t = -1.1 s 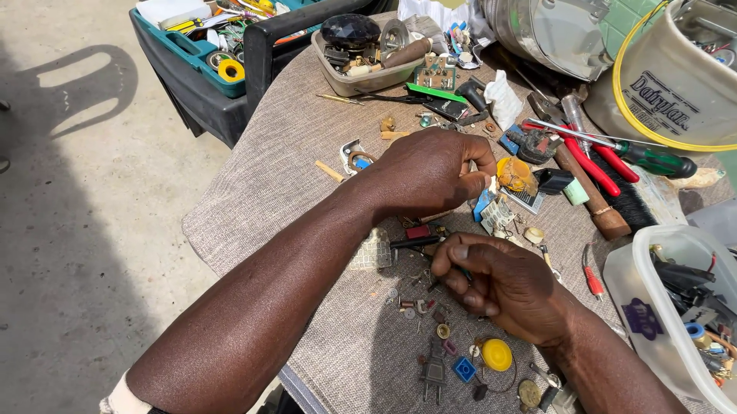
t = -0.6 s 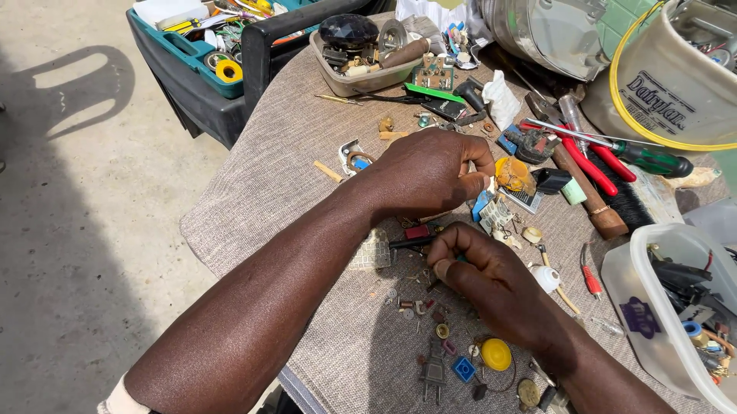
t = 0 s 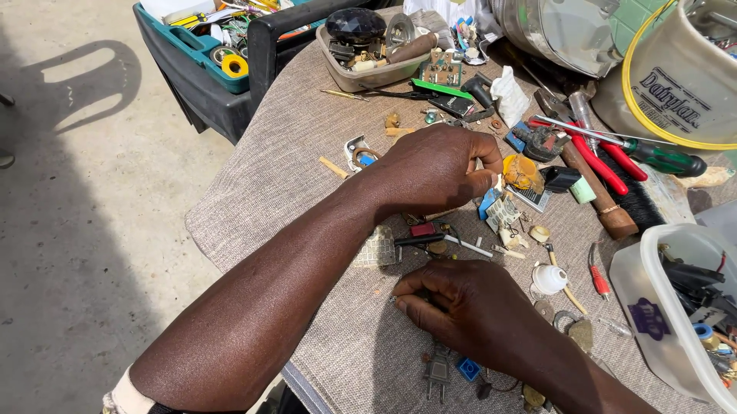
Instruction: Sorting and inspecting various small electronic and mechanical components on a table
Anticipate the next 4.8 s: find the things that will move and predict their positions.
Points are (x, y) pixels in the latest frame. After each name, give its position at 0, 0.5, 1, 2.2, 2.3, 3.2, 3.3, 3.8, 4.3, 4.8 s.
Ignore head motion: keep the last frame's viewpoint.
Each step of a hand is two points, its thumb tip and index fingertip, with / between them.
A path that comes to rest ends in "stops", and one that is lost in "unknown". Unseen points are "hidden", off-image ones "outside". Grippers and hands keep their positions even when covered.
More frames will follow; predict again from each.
thin metal pin: (393, 299) (455, 275) (468, 277) hidden hidden hidden hidden hidden hidden hidden
right hand: (404, 302)/(397, 298) (457, 257)/(458, 276) (464, 258)/(438, 261) (493, 282)/(489, 289) (573, 251)/(572, 257) (689, 280)/(680, 277) (592, 285)/(589, 277) (454, 309)/(458, 314) (494, 297)/(479, 288) (472, 350)/(471, 356)

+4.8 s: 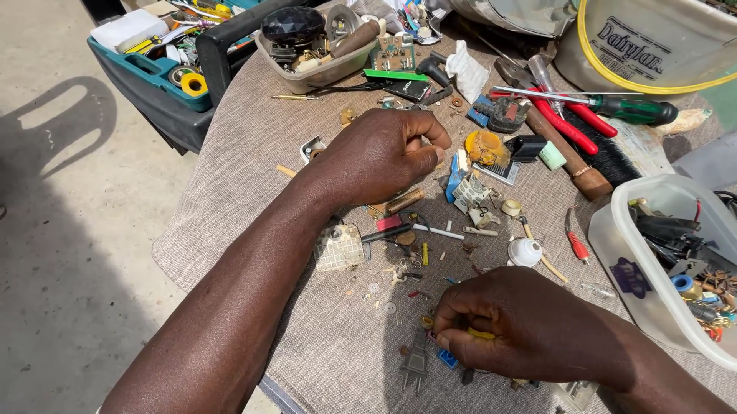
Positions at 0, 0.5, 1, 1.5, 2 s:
right hand: (443, 342)/(445, 347) (442, 309)/(442, 308) (430, 345)/(441, 346) (447, 334)/(443, 342) (447, 334)/(457, 338)

